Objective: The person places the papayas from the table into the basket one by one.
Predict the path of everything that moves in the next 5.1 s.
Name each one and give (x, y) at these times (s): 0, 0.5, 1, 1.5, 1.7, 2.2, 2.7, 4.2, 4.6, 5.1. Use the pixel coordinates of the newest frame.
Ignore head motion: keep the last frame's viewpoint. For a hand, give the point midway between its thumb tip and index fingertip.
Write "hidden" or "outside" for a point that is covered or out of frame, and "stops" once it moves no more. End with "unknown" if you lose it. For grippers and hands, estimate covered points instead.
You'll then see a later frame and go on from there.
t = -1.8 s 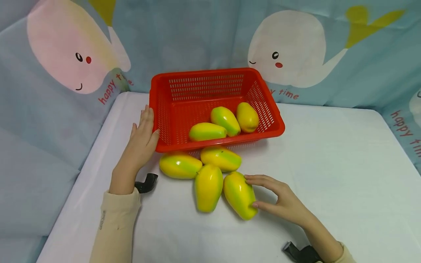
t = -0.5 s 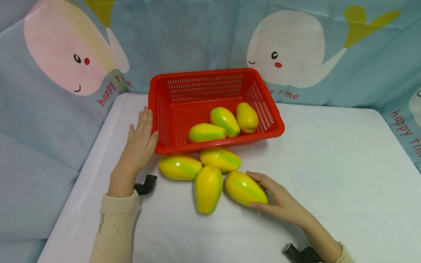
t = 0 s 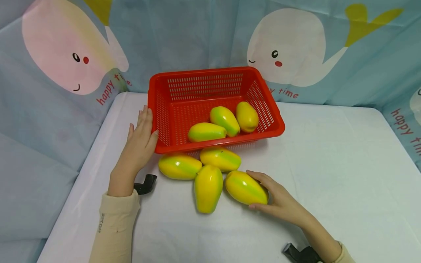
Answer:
yellow-green papaya: (247, 188) (246, 192) (246, 192) (246, 192) (246, 192) (248, 190) (250, 179) (204, 140) (195, 130) (188, 128)
right hand: (244, 191) (242, 193) (242, 194) (242, 194) (242, 194) (244, 192) (247, 179) (200, 140) (191, 128) (182, 125)

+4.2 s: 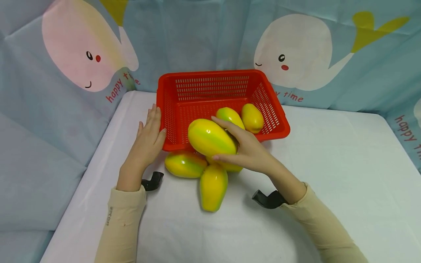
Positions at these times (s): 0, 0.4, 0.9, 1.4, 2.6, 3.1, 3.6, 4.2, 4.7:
yellow-green papaya: (212, 139) (203, 129) (195, 127) (192, 127) (187, 132) stops
right hand: (208, 138) (199, 126) (190, 124) (190, 124) (190, 131) (187, 135) (198, 131) (236, 151) (244, 158)

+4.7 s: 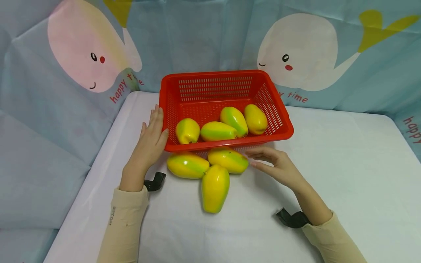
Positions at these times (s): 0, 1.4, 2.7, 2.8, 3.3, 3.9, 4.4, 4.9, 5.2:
yellow-green papaya: (228, 161) (228, 161) (231, 160) (233, 159) (242, 159) (244, 159) (246, 160) stops

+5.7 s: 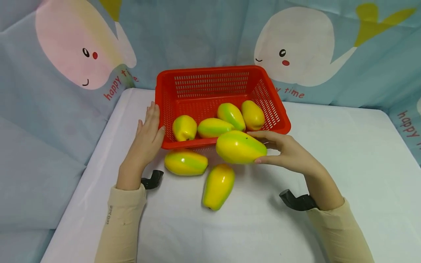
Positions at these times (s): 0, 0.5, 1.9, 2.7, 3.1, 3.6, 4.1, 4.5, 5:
yellow-green papaya: (241, 148) (220, 118) (197, 102) (195, 107) stops
right hand: (248, 149) (227, 120) (199, 101) (197, 107) (198, 108) (201, 105) (217, 114) (226, 139) (232, 163)

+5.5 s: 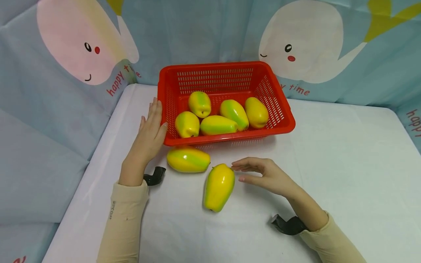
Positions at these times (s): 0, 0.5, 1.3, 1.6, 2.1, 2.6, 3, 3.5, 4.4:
yellow-green papaya: (219, 187) (222, 184) (226, 179) (226, 178) (227, 177) (227, 175) (228, 174) (231, 171) (244, 157)
right hand: (232, 173) (227, 174) (221, 176) (219, 178) (223, 176) (221, 176) (222, 175) (225, 172) (239, 156)

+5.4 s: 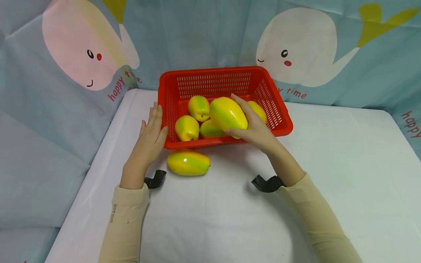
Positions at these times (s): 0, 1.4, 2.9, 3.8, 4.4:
yellow-green papaya: (199, 108) (191, 107) (188, 104) stops
yellow-green papaya: (228, 115) (215, 103) stops
right hand: (223, 111) (214, 101) (214, 103) (220, 124) (216, 150)

